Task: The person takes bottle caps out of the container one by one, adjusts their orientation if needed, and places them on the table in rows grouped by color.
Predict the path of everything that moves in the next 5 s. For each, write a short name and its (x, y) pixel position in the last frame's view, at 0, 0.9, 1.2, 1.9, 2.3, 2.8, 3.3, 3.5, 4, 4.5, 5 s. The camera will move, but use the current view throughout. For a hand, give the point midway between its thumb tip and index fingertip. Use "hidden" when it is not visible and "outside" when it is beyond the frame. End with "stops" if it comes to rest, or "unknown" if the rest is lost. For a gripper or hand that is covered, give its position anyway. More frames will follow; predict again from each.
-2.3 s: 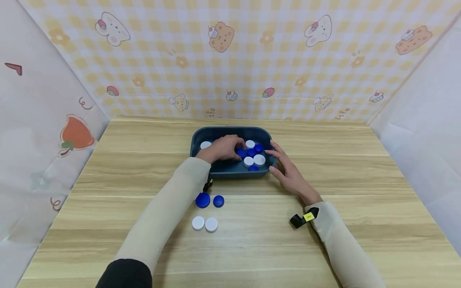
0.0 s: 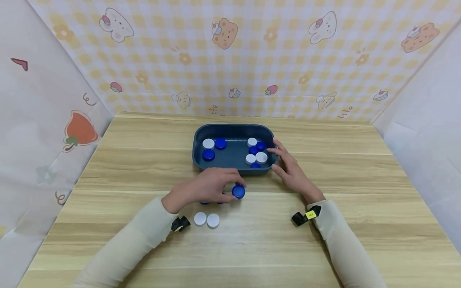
blue bottle cap: (238, 191) (233, 199) stops
left hand: (238, 194) (233, 202) (235, 201) (252, 149) (250, 151) (250, 156) (249, 159) (249, 161) (249, 161) (249, 153) (242, 155)

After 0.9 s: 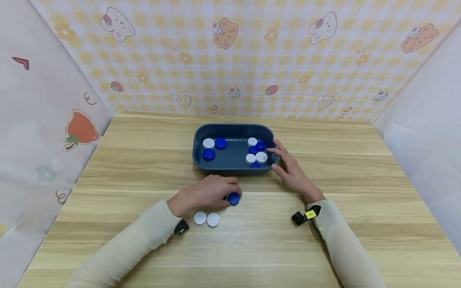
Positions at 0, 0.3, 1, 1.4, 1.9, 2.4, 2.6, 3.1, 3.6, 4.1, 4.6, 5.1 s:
white bottle cap: (251, 158) (251, 158) (251, 158) (251, 158) (251, 158) (250, 162) (250, 162) (250, 160) (249, 153) (243, 155) (241, 171) (236, 200)
left hand: (233, 202) (235, 201) (252, 148) (251, 150) (250, 156) (250, 159) (249, 161) (250, 160) (249, 153) (243, 155) (241, 173) (236, 202)

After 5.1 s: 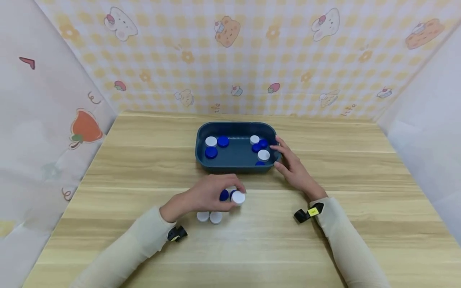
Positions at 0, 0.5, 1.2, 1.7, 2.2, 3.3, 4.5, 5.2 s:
white bottle cap: (238, 198) (232, 214) (230, 218) stops
white bottle cap: (254, 139) (254, 139) (254, 139) (254, 139) (254, 139) (254, 139) (254, 139) (247, 145)
left hand: (238, 200) (233, 218) (230, 223) (231, 223) (233, 172) (229, 137) (254, 142) (246, 147)

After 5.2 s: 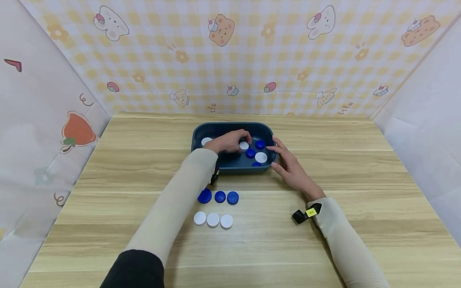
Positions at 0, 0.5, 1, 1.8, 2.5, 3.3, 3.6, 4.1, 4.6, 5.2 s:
white bottle cap: (243, 146) (243, 147) (243, 143) (246, 182) (245, 220) (243, 223) stops
left hand: (243, 148) (243, 149) (245, 145) (248, 189) (246, 228) (245, 233) (255, 197) (257, 142) (254, 149) (251, 153)

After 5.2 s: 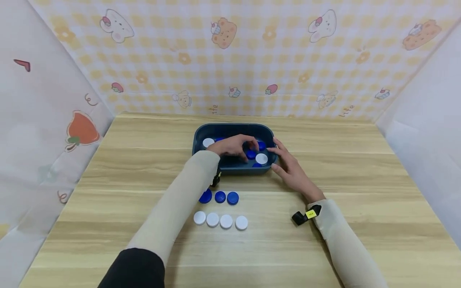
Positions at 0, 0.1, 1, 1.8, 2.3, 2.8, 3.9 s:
small blue bottle cap: (251, 154) (251, 154) (251, 156) (242, 151) (244, 150) (253, 168) (248, 199)
left hand: (251, 154) (252, 155) (251, 157) (244, 152) (245, 150) (254, 170) (249, 205)

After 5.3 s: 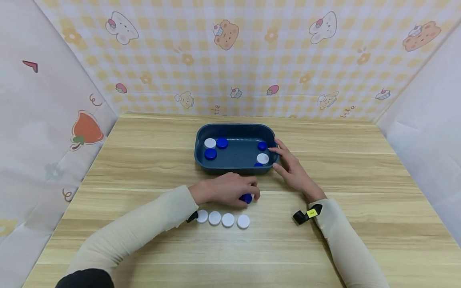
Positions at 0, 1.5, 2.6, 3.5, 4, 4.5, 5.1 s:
small blue bottle cap: (258, 165) (259, 164) hidden hidden (250, 158) (253, 166) (262, 194)
left hand: (251, 204) (256, 165) (262, 166) (255, 167) (252, 161) (256, 171) (264, 199)

